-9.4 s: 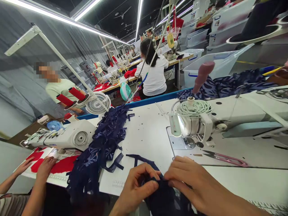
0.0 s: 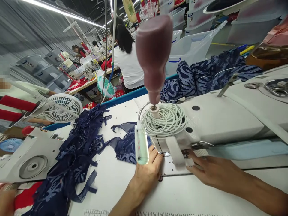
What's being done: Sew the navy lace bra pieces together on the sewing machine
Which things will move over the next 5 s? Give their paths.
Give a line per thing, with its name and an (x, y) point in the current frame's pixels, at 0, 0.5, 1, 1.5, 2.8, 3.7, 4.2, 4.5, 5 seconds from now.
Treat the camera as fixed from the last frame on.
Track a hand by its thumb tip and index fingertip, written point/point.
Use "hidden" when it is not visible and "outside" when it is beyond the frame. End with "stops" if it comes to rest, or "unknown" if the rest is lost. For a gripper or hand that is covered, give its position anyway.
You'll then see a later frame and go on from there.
navy lace bra: (131, 147) (128, 146) (128, 148) (123, 162) outside outside outside outside outside
left hand: (153, 161)/(165, 155) (156, 156)/(163, 153) (155, 156)/(163, 154) (142, 172)/(148, 174) outside/(164, 204) outside outside outside outside
right hand: (195, 163)/(181, 155) (188, 154)/(179, 150) (195, 157)/(192, 163) unknown

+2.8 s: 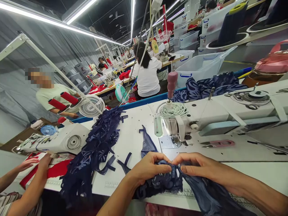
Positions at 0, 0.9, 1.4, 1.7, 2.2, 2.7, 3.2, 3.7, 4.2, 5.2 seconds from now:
navy lace bra: (173, 179) (148, 180) (145, 186) (149, 186) (152, 188) (150, 186) (149, 184) (104, 186) (156, 170) (147, 166)
left hand: (176, 171)/(173, 168) (135, 166)/(139, 166) (135, 181)/(142, 178) (140, 183)/(146, 176) (144, 177)/(151, 175) (142, 170)/(144, 171) (133, 166)/(136, 169) (100, 165)/(104, 165) (169, 149)/(170, 150) (171, 163)/(173, 155)
right hand: (179, 165)/(175, 164) (158, 173)/(150, 163) (149, 174)/(147, 173) (152, 174)/(147, 174) (155, 177)/(158, 183) (156, 178)/(156, 174) (149, 167)/(153, 172) (109, 189)/(114, 188) (172, 166)/(183, 170) (177, 148)/(170, 147)

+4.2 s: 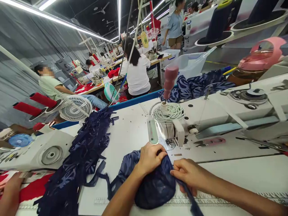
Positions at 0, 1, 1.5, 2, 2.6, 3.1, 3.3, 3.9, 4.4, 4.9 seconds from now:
navy lace bra: (152, 179) (142, 176) (143, 172) (142, 172) (145, 168) (147, 165) (147, 165) (157, 155) (158, 156) (156, 153)
left hand: (164, 152)/(166, 153) (167, 168)/(168, 160) (169, 167)/(170, 157) (168, 167)/(169, 158) (169, 157)/(170, 151) (168, 156)/(170, 152) (168, 155)/(169, 150) (150, 154)/(159, 152) (168, 155)/(171, 154) (168, 154)/(173, 151)
right hand: (168, 173)/(180, 176) (172, 151)/(165, 150) unknown

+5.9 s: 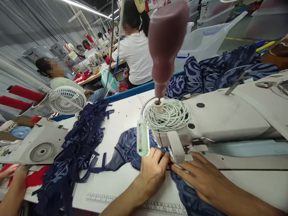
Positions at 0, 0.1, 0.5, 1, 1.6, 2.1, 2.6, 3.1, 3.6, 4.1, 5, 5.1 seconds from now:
navy lace bra: (153, 153) (153, 154) (154, 155) (153, 154) (149, 150) (151, 150) (152, 153) (147, 150) (146, 149) (138, 142) (130, 139) (130, 140)
left hand: (162, 157)/(169, 153) (161, 155)/(168, 150) (159, 161)/(166, 160) (160, 163)/(168, 157) (160, 152)/(166, 149) (164, 158)/(163, 155) (164, 162)/(169, 160) (163, 157)/(167, 151) (167, 161)/(170, 157) (163, 157)/(167, 154) (157, 152)/(163, 151) (160, 154)/(166, 154)
right hand: (195, 179)/(171, 167) (194, 178)/(170, 164) (190, 183)/(169, 173) (190, 186)/(170, 174) (194, 179)/(168, 163) (192, 179)/(169, 169) (191, 182)/(173, 177) (191, 177)/(170, 171) (196, 178)/(175, 175) (188, 175)/(170, 169) (193, 171)/(168, 161) (190, 171)/(170, 165)

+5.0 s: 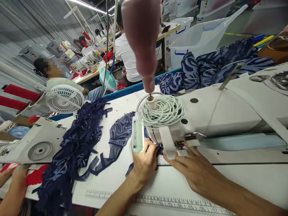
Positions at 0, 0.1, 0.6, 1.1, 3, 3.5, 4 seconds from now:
navy lace bra: (128, 137) (128, 137) (128, 137) (127, 136) (118, 143) (114, 141) (144, 161)

